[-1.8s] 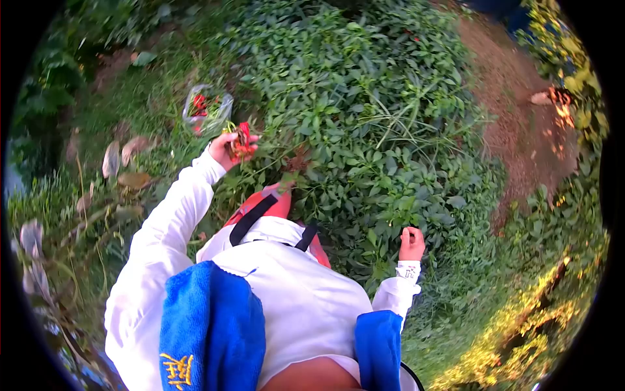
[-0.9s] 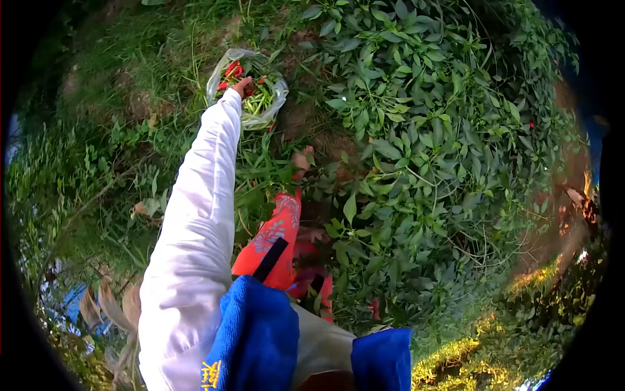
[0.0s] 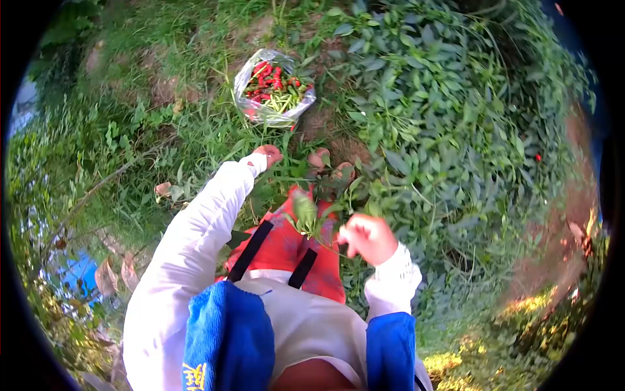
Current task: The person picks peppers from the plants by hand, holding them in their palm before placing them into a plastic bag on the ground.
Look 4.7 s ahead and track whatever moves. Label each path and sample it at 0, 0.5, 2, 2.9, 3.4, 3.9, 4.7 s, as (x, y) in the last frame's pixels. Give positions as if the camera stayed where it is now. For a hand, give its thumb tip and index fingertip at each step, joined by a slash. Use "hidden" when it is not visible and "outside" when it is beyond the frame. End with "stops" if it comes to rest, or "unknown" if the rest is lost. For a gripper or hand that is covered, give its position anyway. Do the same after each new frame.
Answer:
clear plastic bag of vegetables: (273, 90) (275, 87) (276, 96) (503, 268) (553, 247) hidden hidden
left hand: (281, 155)/(278, 154) (258, 89)/(241, 78) (235, 82)/(239, 75) (515, 354)/(474, 359) unknown
right hand: (345, 230)/(347, 238) (310, 102)/(324, 110) (322, 101)/(314, 106) unknown

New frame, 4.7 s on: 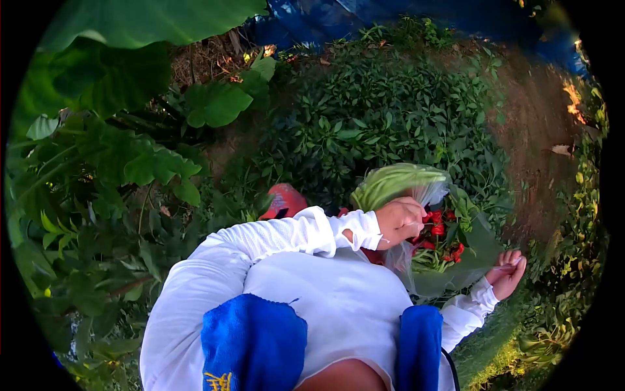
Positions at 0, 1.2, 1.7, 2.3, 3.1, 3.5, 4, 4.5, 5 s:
clear plastic bag of vegetables: (425, 230) (317, 12) (367, 2) (439, 26) (431, 57) (427, 51) (434, 45) stops
left hand: (419, 227)/(406, 234) outside outside outside (441, 33)/(438, 32) (428, 37)/(426, 36) (436, 58)/(433, 56) (416, 93)/(414, 100) (418, 87)/(418, 91)
right hand: (525, 261)/(516, 267) outside outside (482, 24)/(480, 23) (461, 60)/(459, 60) (467, 54)/(466, 54) (453, 83)/(454, 84) (384, 94)/(379, 100) (362, 99)/(358, 101)

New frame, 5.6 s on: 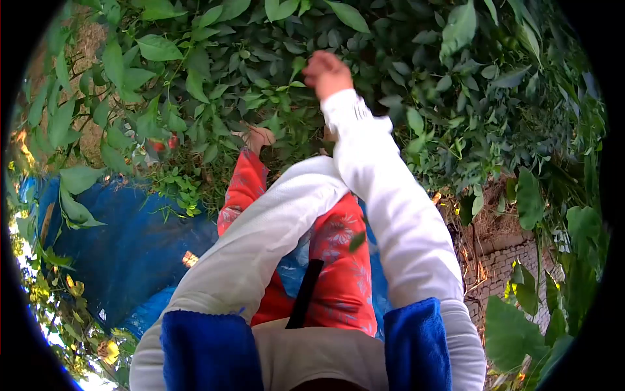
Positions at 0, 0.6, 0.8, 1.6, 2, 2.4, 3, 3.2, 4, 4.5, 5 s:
left hand: (359, 163)/(358, 155) (351, 120)/(349, 109) (364, 73)/(367, 62) (256, 40)/(254, 8) (152, 12)/(173, 7) (248, 28)/(292, 42) (242, 17)/outside (144, 73)/(133, 45) (236, 119)/(231, 117) (186, 120)/(187, 114) unknown
right hand: (311, 64)/(313, 55) (416, 60)/(408, 55) (420, 81)/(411, 73) (317, 58)/(350, 37) (247, 129)/(249, 102) (246, 139)/(248, 115) (257, 133)/(259, 108) (263, 125)/(260, 103) (89, 84)/(88, 79) (142, 24)/(142, 18) (105, 5)/(107, 13)

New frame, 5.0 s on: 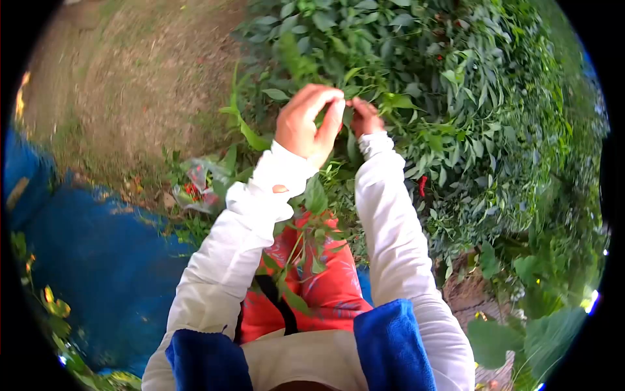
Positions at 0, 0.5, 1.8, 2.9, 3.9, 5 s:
bunch of red and dark green peppers: hidden (381, 144) (444, 58) (507, 52) (409, 11) (507, 10)
left hand: (340, 103)/(340, 96) (382, 110)/(370, 114) (456, 34)/(450, 37) (490, 36)/(475, 40) (420, 10)/(406, 24) (516, 27)/(511, 25)
right hand: (358, 99)/(351, 104) (381, 113)/(377, 115) (462, 40)/(465, 42) (510, 46)/(508, 51) (506, 130)/(509, 133) (425, 304)/(410, 298)

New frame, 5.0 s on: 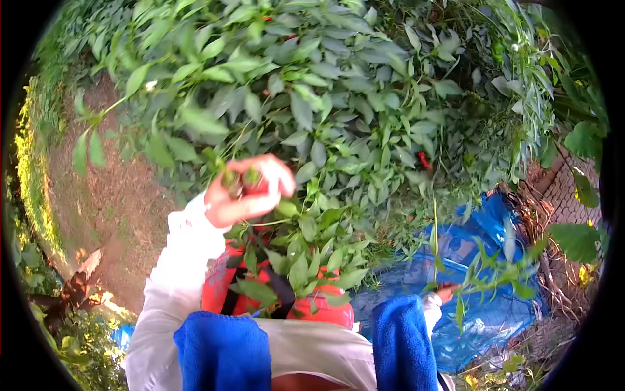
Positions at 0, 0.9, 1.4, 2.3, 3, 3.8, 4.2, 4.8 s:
bunch of red and dark green peppers: (244, 183) (190, 137) (186, 166) (269, 138) (255, 137) (270, 117) (198, 193) (194, 177)
long curved red pepper with leafy sprig: hidden hidden hidden hidden (270, 69) (323, 98) (197, 173) (209, 201)
left hand: (273, 202)/(270, 195) (213, 141)/(208, 137) (202, 173)/(199, 171) (273, 147)/(273, 137) (257, 148)/(258, 133) (280, 131)/(276, 125) (219, 207)/(226, 179) (199, 189)/(204, 158)
right hand: (460, 283)/(447, 282) (276, 100)/(277, 89) (265, 136)/(268, 121) (282, 162)/(284, 156) (278, 71)/(289, 63) (259, 50)/(278, 60) (193, 199)/(194, 184) outside

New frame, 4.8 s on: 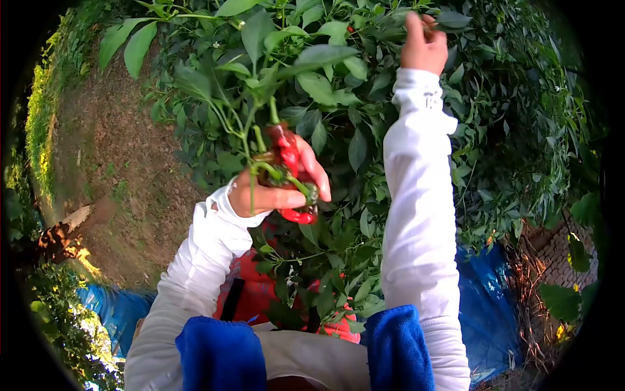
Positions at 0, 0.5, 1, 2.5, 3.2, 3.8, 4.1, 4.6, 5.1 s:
bunch of red and dark green peppers: (290, 181) (270, 135) (251, 162) (259, 191) (237, 186) (217, 209) (214, 202) (309, 88) hidden
long curved red pepper with leafy sprig: (295, 213) hidden hidden hidden hidden (236, 223) (233, 231) hidden hidden
small red pepper: hidden hidden (292, 60) hidden (345, 43) (367, 59) (358, 71) (372, 97) (362, 110)
left hand: (298, 199)/(307, 160) (275, 161)/(279, 128) (265, 173)/(260, 143) (269, 217)/(271, 183) (238, 202)/(251, 173) (237, 219)/(227, 195) (242, 232)/(230, 196) (325, 110)/(327, 84) (311, 133)/(318, 103)
right hand: (407, 12)/(417, 16) (316, 170)/(301, 147) (370, 55)/(351, 62) (375, 56)/(384, 50) (354, 55)/(361, 35) (393, 66)/(377, 57) (386, 72)/(360, 65) (358, 111)/(356, 90) (344, 123)/(360, 105)

